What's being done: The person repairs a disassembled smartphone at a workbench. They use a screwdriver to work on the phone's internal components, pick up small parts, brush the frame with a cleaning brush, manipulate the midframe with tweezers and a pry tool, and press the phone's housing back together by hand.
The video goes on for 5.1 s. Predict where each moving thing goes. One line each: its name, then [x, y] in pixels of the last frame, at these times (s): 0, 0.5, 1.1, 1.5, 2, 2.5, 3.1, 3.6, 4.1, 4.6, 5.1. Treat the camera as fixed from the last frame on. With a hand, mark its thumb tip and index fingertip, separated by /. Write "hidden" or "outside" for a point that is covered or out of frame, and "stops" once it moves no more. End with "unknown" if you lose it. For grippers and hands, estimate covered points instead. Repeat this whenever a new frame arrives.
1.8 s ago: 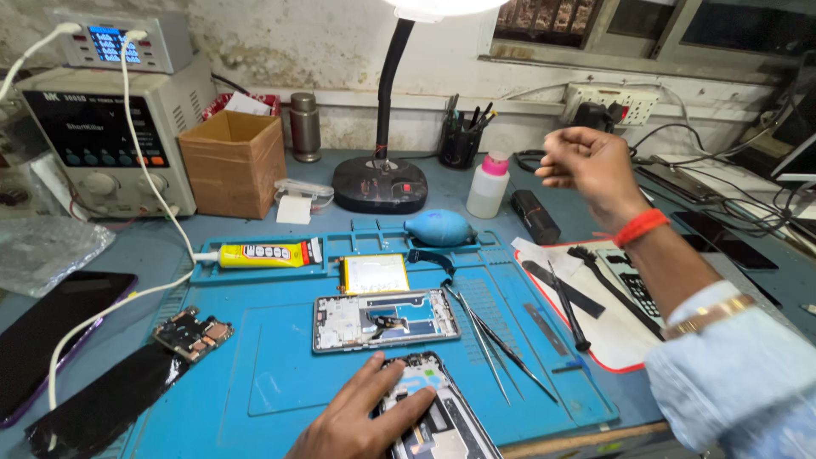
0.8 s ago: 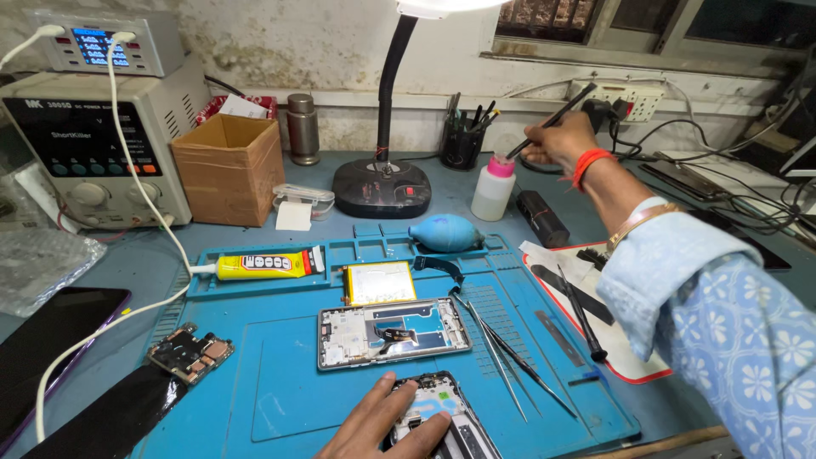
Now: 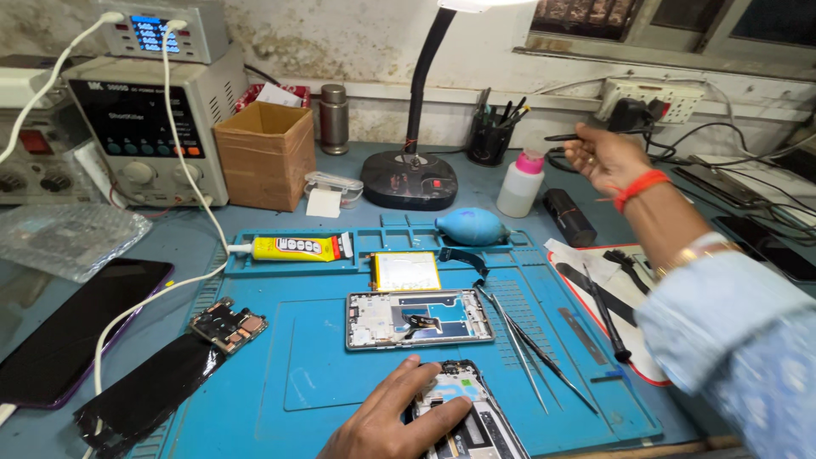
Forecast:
open phone chassis with blue and green stickers: [467, 421] [472, 439] [472, 440] [471, 439] [470, 438] [472, 438] [474, 439] [472, 439] [475, 441] [477, 443] [480, 452]
black pry tool with metal tips: [580, 136] [495, 301] [496, 318] [497, 318] [515, 308] [508, 325] [567, 289] [568, 325] stops
silver tweezers: [522, 353] [522, 353] [522, 353] [522, 353] [522, 353] [522, 353] [522, 353] [522, 353] [529, 355] [538, 336] [553, 332]
left hand: [452, 436]/[463, 407] [425, 429]/[436, 410] [432, 432]/[436, 409] [429, 435]/[437, 409] [430, 436]/[438, 410] [430, 433]/[436, 411] [444, 438]/[446, 419] [439, 446]/[442, 427] [443, 453]/[446, 431] [442, 456]/[449, 431] outside/[459, 433]
right hand: [567, 109]/[564, 126] [490, 299]/[485, 309] [483, 328]/[483, 332] [484, 330]/[484, 334] [505, 310]/[504, 321] [491, 339]/[490, 338] [555, 305]/[551, 242] [496, 356]/[524, 336] [518, 344]/[545, 347] [536, 336]/[545, 325] [551, 339]/[533, 287]

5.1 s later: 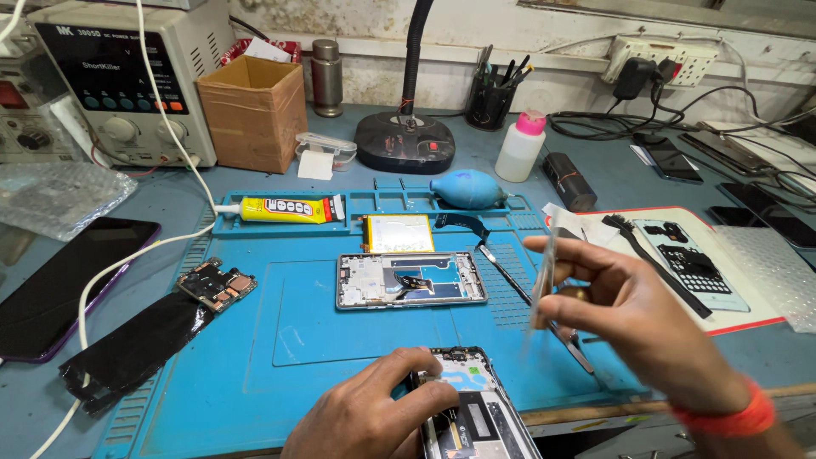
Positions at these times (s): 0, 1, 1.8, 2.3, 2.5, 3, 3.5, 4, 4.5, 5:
open phone chassis with blue and green stickers: [472, 412] [475, 422] [477, 419] [479, 421] [484, 423] [489, 428] [488, 429] [494, 433] [479, 429] [469, 430]
silver tweezers: [543, 283] [512, 314] [567, 407] [558, 352] [575, 383] [574, 406] [575, 416] [585, 431] [639, 378] [620, 386]
left hand: [440, 424]/[451, 394] [429, 430]/[446, 392] [405, 401]/[445, 374] [411, 405]/[446, 368] [418, 404]/[448, 368] [416, 404]/[450, 375] [416, 401]/[455, 371] [426, 401]/[449, 374] [415, 411]/[446, 383] [419, 419]/[440, 402]
right hand: [545, 304]/[530, 253] [517, 314]/[517, 307] [517, 389]/[524, 375] [523, 348]/[514, 341] [523, 370]/[521, 358] [520, 387]/[525, 372] [521, 393]/[520, 373] [521, 389]/[512, 367] [554, 329]/[543, 310] [541, 339]/[534, 320]

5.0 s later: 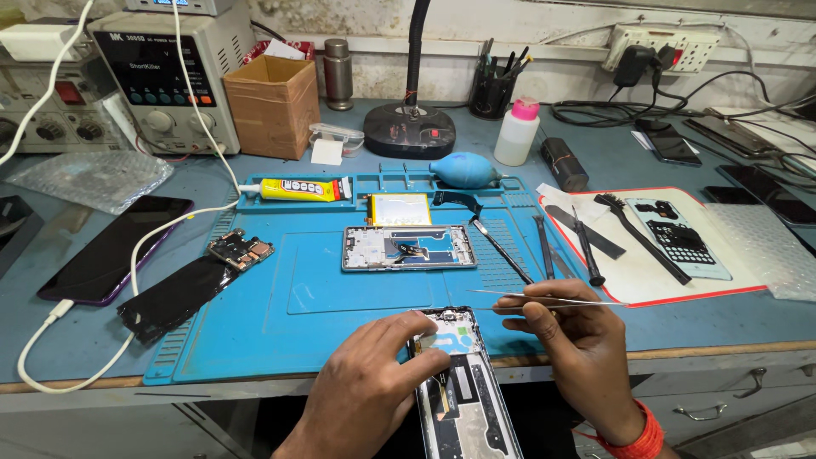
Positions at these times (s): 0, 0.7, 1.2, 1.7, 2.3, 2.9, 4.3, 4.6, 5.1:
open phone chassis with blue and green stickers: [463, 389] [465, 387] [463, 387] [462, 387] [464, 386] [472, 380] [471, 385] [466, 385] [426, 373]
silver tweezers: [551, 300] [547, 302] [535, 309] [544, 306] [524, 301] [528, 327] [542, 298] [487, 289] [496, 269]
tiny rectangular phone component: hidden hidden hidden hidden hidden hidden hidden [450, 312] [451, 274]
left hand: [418, 379]/[436, 362] [423, 377]/[437, 360] [420, 377]/[440, 360] [416, 378]/[437, 358] [418, 364]/[438, 341] [421, 355]/[443, 320] [419, 356]/[441, 334] [417, 363]/[440, 335] [378, 344]/[395, 323]
right hand: [532, 308]/[527, 293] [542, 305]/[533, 294] [524, 312]/[520, 302] [531, 310]/[532, 296] [529, 301]/[518, 292] [520, 332]/[511, 317] [480, 283]/[472, 276] [461, 324]/[454, 299] [456, 273]/[455, 279]

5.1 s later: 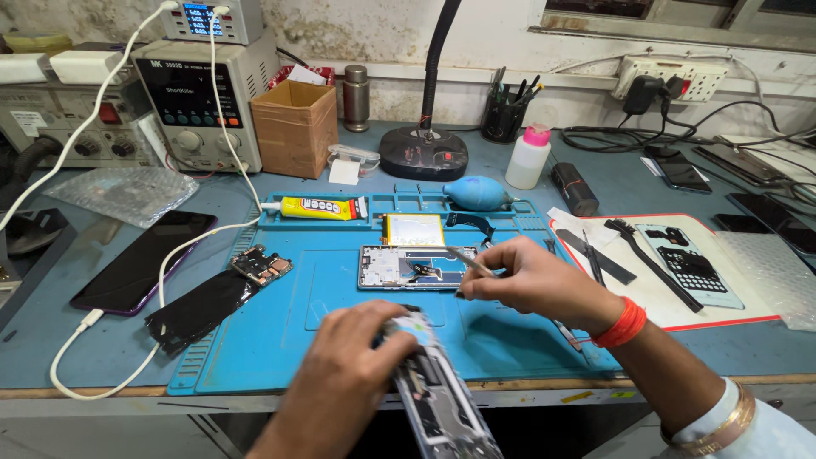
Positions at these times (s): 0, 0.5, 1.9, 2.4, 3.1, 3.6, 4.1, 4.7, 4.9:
open phone chassis with blue and green stickers: [436, 393] [359, 364] stops
silver tweezers: [507, 291] [514, 285] [496, 327] stops
tiny rectangular phone component: [462, 293] [467, 276] [431, 265] [431, 269] [452, 254] [415, 233] [417, 241] [423, 253] [432, 255]
black cleaning brush: [653, 265] [653, 265] hidden [651, 268] [522, 249] [487, 274] [500, 257] [519, 259] [509, 261]
left hand: [388, 362]/[406, 341] [305, 355]/[334, 318] [420, 273]/[425, 255] [424, 273]/[429, 252] [443, 264]/[446, 247] [407, 238]/[409, 225] [412, 249]/[412, 233] [415, 255]/[422, 242] [425, 262]/[426, 243]
right hand: [467, 293]/[465, 299] [476, 272]/[478, 283] [568, 243]/[578, 220] [633, 248]/[638, 230] [494, 244]/[499, 237] [453, 273]/[460, 274] [472, 259]/[476, 260] [470, 265]/[476, 253] [451, 283]/[453, 260]

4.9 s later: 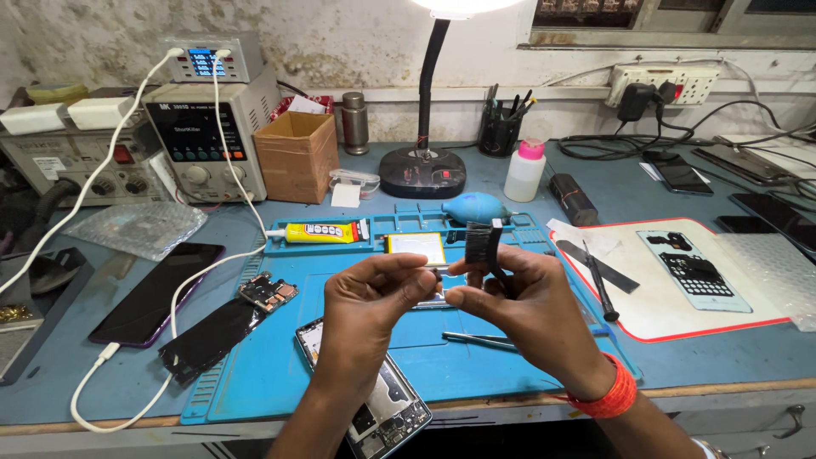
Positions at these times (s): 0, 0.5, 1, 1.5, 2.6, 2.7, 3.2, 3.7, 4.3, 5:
tiny rectangular phone component: [433, 272] [450, 279] [441, 281] [422, 270] [353, 264] [351, 267] [345, 268] stops
black cleaning brush: [502, 277] [499, 284] [493, 284] [477, 265] [473, 270] [477, 274] [483, 281] [482, 280] [487, 284] [500, 286]
left hand: [426, 279]/[426, 260] [428, 275]/[434, 255] [437, 288]/[439, 281] [418, 272]/[413, 275] [348, 264]/[349, 253] [346, 269]/[346, 258] [342, 266]/[343, 260] [321, 255]/[325, 241] [336, 242]/[334, 244] [340, 259]/[347, 256]
right hand: [453, 299]/[454, 276] [465, 279]/[460, 283] [456, 284]/[456, 293] [433, 274]/[433, 277] [443, 306]/[447, 263] [451, 315]/[448, 267] [461, 313]/[465, 279] [459, 313]/[463, 278] [467, 310]/[467, 281] [482, 310]/[483, 287]

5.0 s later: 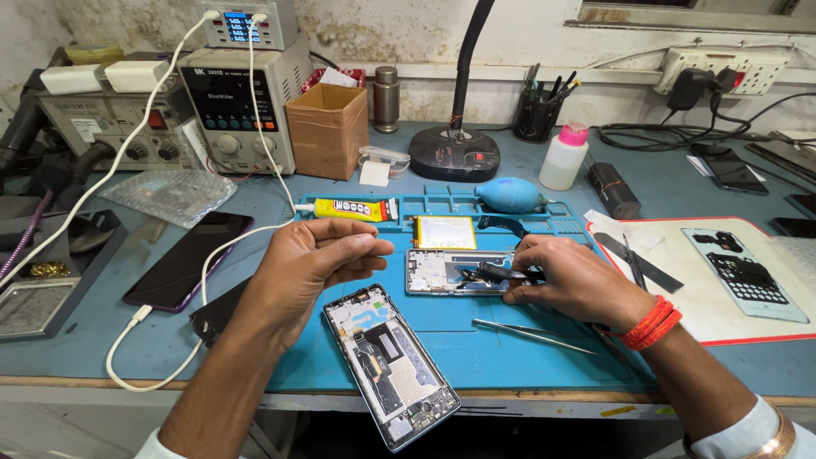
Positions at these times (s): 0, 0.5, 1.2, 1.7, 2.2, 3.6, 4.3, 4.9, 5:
open phone chassis with blue and green stickers: [389, 366] [389, 366] [389, 366] [389, 364] [396, 367] [432, 371] [445, 358] stops
silver tweezers: [532, 334] [532, 334] [532, 334] [532, 334] [532, 334] [514, 329] [489, 276] [456, 284] [454, 283]
black cleaning brush: [529, 277] [530, 277] [526, 283] [523, 309] [530, 300] [620, 289] stops
left hand: [368, 238]/[374, 235] [331, 286]/[336, 283] [302, 388]/[294, 386] [389, 437]/[381, 376] [391, 422]/[395, 405] [404, 409]/[403, 303] [431, 410]/[406, 282] stops
right hand: [508, 300]/[510, 277] [507, 302]/[507, 279] [495, 297]/[500, 275] [496, 317]/[491, 292] [523, 313]/[507, 286] [536, 340]/[536, 331] [493, 303]/[493, 283] [462, 314]/[464, 297] [461, 313]/[463, 294]

